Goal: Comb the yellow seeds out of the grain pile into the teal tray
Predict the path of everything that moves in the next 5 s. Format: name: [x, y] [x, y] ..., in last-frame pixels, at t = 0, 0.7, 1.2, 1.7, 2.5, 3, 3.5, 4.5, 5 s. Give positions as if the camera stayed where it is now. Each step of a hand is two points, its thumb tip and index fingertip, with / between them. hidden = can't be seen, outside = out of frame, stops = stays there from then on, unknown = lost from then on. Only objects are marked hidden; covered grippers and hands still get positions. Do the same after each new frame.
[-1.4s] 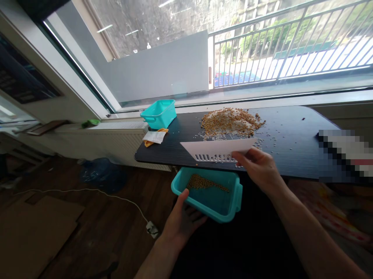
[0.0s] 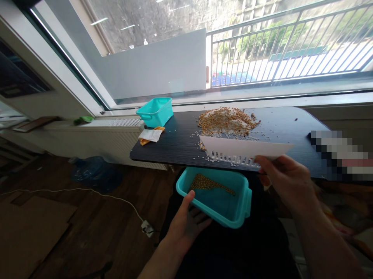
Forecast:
white paper comb: [242, 151] [243, 150] [245, 151] [247, 149] [250, 144] [253, 149] [251, 152] [261, 151] [266, 150]
teal tray with yellow seeds: [214, 195] [215, 195] [217, 196] [218, 196] [224, 198] [226, 199] stops
left hand: [192, 191]/[201, 195] [193, 191]/[202, 195] [195, 190]/[203, 195] [195, 190]/[203, 195] [201, 190]/[210, 195] [203, 191]/[211, 195] stops

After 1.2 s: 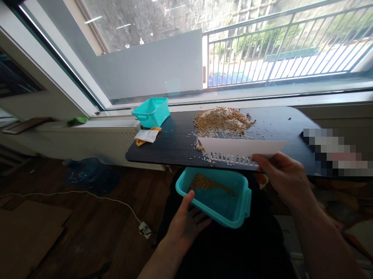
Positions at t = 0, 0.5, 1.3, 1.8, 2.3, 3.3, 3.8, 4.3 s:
white paper comb: [240, 150] [242, 148] [245, 143] [248, 148] [246, 152] [256, 150] [261, 149] [245, 152]
teal tray with yellow seeds: [214, 195] [215, 195] [221, 197] [223, 198] stops
small batch of mixed grain: [214, 157] [214, 156] [214, 153] [211, 154] [208, 153] [211, 152] [212, 151] [207, 151]
left hand: [192, 190]/[200, 195] [192, 190]/[200, 194] [198, 190]/[207, 195] [200, 191]/[208, 194] stops

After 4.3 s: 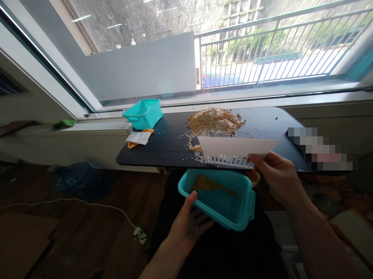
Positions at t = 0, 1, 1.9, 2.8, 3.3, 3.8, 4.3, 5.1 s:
white paper comb: [235, 151] [241, 153] [240, 149] [244, 149] [240, 148] [238, 151] [241, 148] [227, 146]
small batch of mixed grain: [199, 152] [200, 152] [202, 152] [202, 151] [203, 153] [201, 153] [202, 153] [206, 156]
right hand: [250, 155]/[250, 156] [254, 159]/[254, 159] [251, 153]/[252, 156] [256, 154]/[257, 158] [252, 152]/[254, 155] [253, 154]/[255, 156] [253, 153]/[254, 157] [241, 150]/[240, 150]

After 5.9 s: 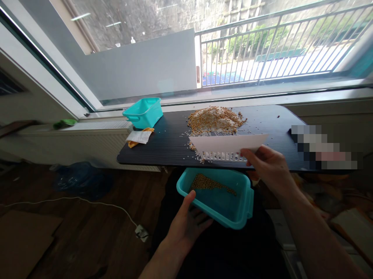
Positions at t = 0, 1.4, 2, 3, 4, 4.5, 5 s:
white paper comb: [227, 147] hidden [236, 144] [235, 149] [237, 140] [234, 143] [232, 148]

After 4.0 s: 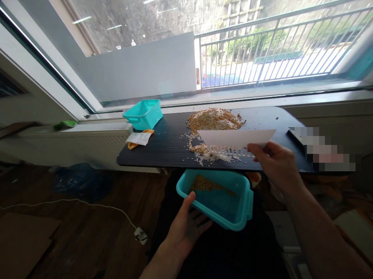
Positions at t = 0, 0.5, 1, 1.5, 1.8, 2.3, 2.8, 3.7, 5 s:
white paper comb: [236, 142] [233, 145] [231, 149] [225, 149] [233, 149] [236, 150] [234, 142] [225, 144] [224, 146]
small batch of mixed grain: [210, 153] [208, 155] [203, 157] [207, 160] [205, 158] [199, 153] [205, 153] [207, 155] [206, 156]
right hand: [248, 146]/[248, 144] [247, 147]/[247, 148] [246, 151]/[247, 152] [240, 152]/[238, 149] [247, 151]/[247, 153] [251, 152]/[251, 151] [245, 147]/[246, 151] [238, 147]/[238, 148] [237, 149]/[237, 151]

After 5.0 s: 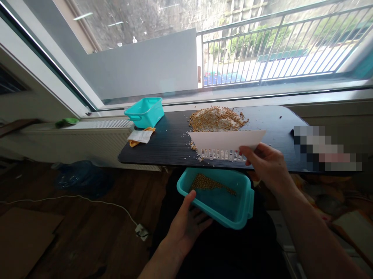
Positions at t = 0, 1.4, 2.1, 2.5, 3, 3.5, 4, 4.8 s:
white paper comb: [226, 144] [241, 142] [237, 140] [233, 141] [240, 144] [252, 140] [235, 140] [230, 141]
small batch of mixed grain: [208, 154] [207, 150] [209, 148] [208, 150] [204, 148] [209, 146] [209, 148] [210, 150]
right hand: [240, 147]/[240, 150] [249, 148]/[250, 150] [247, 145]/[248, 147] [245, 146]/[245, 150] [252, 151]/[252, 153] [259, 147]/[258, 150] [245, 145]/[245, 148] [243, 145]/[243, 145]

